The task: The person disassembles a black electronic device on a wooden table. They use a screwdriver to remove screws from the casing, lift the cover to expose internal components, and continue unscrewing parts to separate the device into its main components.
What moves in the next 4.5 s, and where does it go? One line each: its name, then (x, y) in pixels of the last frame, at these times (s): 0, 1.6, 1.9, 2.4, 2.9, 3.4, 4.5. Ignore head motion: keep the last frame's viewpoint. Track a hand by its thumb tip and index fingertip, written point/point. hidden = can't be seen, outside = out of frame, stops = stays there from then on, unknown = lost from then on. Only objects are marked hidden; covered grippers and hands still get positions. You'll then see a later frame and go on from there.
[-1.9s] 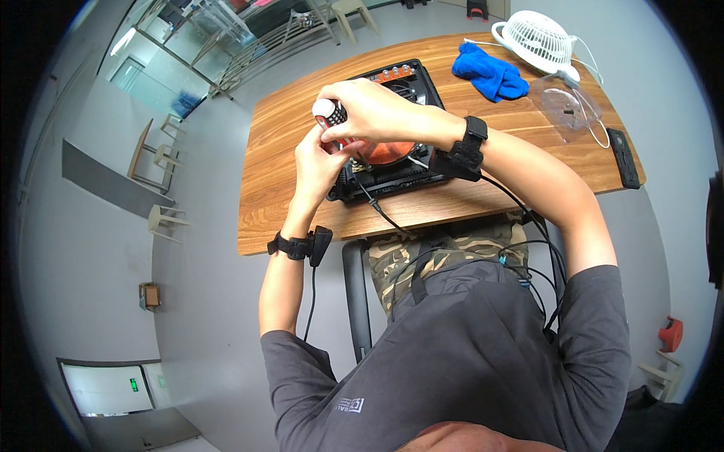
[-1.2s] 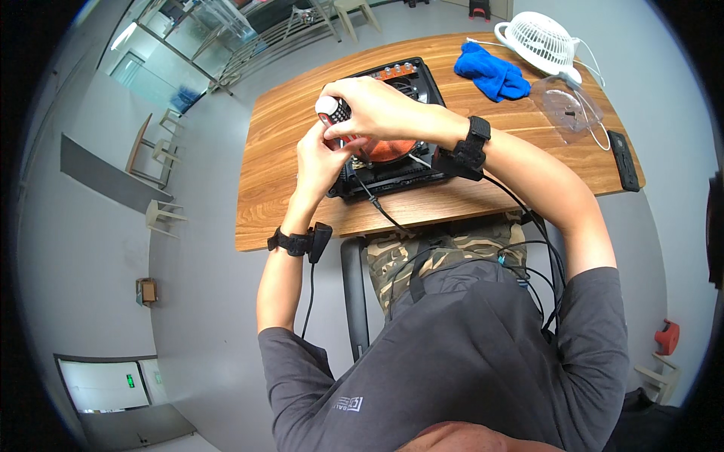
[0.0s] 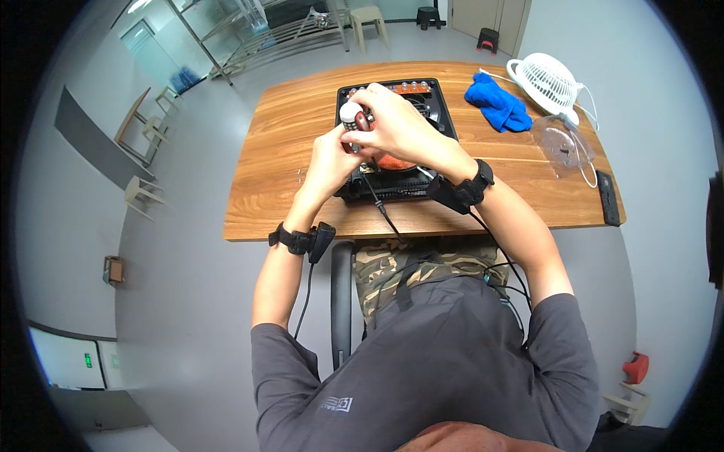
red and white screwdriver: (356, 133) (364, 128) (366, 127) (366, 128) (369, 126) (386, 118) (400, 112)
left hand: (373, 148)/(360, 137) (375, 141)/(362, 129) (374, 146)/(364, 134) (378, 149)/(364, 139) (373, 154)/(369, 144) (373, 171)/(372, 165) (374, 171)/(371, 169)
right hand: (349, 137)/(352, 106) (357, 128)/(360, 103) (358, 128)/(357, 106) (362, 126)/(356, 98) (362, 122)/(360, 94) (375, 112)/(380, 82) (390, 103)/(398, 77)

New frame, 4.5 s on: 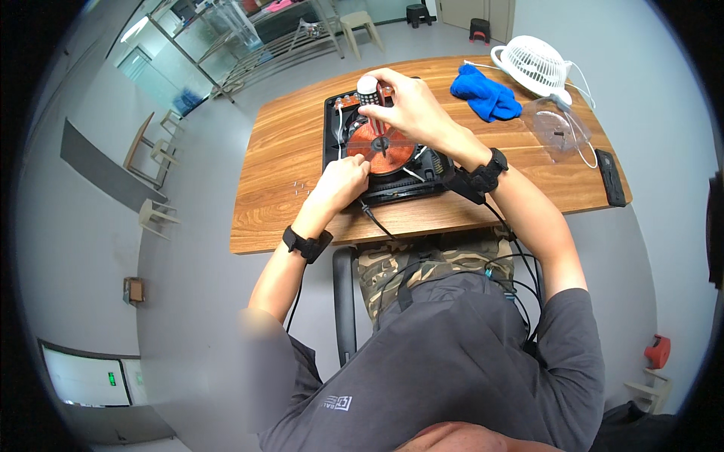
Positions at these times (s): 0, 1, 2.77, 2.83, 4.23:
red and white screwdriver: (374, 116) (369, 120) (402, 78) stops
left hand: (364, 176)/(361, 174) (328, 165)/(326, 163) (403, 93)/(403, 88) (404, 93)/(403, 88) (409, 96)/(402, 88)
right hand: (363, 109)/(368, 82) (357, 113)/(361, 88) (393, 75)/(400, 56) stops

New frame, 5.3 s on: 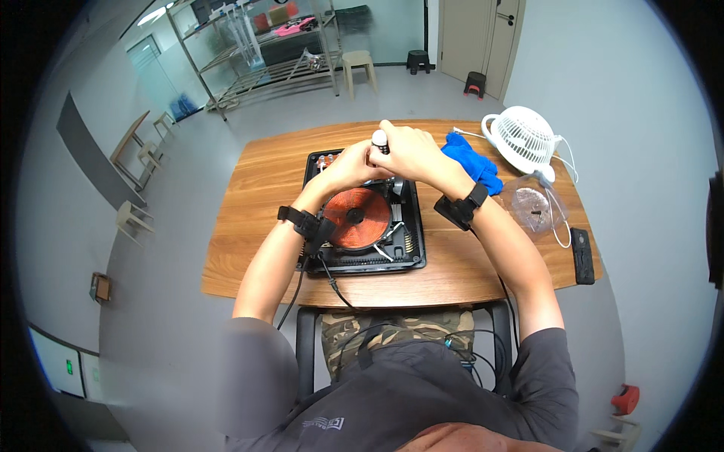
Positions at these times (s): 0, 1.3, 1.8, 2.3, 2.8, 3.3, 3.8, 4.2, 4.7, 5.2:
left hand: (390, 172)/(388, 158) (394, 172)/(388, 160) (396, 173)/(389, 158) (395, 170)/(384, 155) (392, 167)/(379, 157) (390, 171)/(384, 162) (392, 170)/(386, 159) (388, 167)/(379, 157) (391, 166)/(381, 160) (379, 191)/(382, 186)

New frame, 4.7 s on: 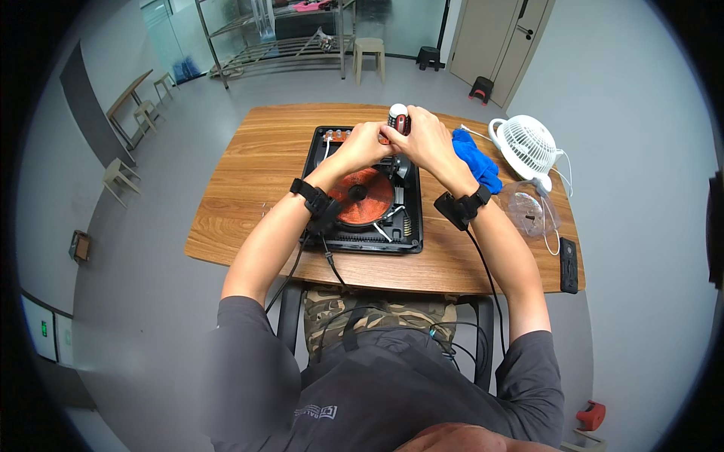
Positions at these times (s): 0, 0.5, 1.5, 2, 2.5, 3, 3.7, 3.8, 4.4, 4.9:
red and white screwdriver: (397, 128) (405, 135) (453, 164) (451, 189) (455, 197) (448, 198) (436, 198) (435, 200) (434, 191) (434, 191)
left hand: (399, 149)/(389, 142) (381, 173)/(384, 169) (292, 167)/(290, 166) (268, 202)/(267, 200) (263, 209)/(259, 205) (262, 212)/(258, 208) (326, 182)/(319, 173) (328, 180)/(321, 172) (323, 180)/(319, 173) (324, 173)/(319, 171)
right hand: (384, 129)/(408, 125) (395, 126)/(417, 123) (448, 136)/(460, 149) (444, 167)/(461, 176) (442, 178)/(462, 181) (433, 179)/(453, 182) (424, 179)/(440, 184) (424, 174)/(443, 180) (386, 189)/(396, 188) (385, 186)/(394, 187)

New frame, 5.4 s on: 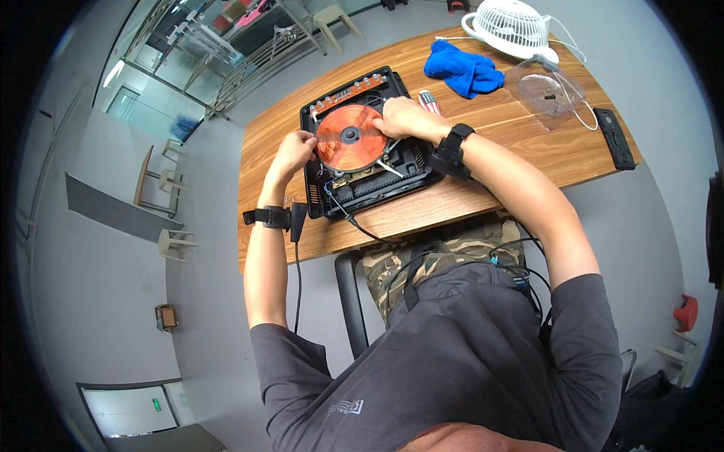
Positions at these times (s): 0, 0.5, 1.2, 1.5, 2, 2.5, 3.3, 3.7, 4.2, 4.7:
round copper induction coil: (351, 134) (351, 105) (359, 117) stops
left hand: (315, 139)/(316, 143) (321, 117)/(322, 119) (333, 129)/(328, 126) (328, 131)/(325, 130) (320, 163)/(319, 161) (328, 169)/(328, 167) stops
right hand: (376, 122)/(390, 119) (381, 94)/(391, 91) (387, 106)/(397, 102) (388, 96)/(402, 91) (433, 92)/(447, 87) (418, 96)/(439, 102) (416, 100)/(433, 97) stops

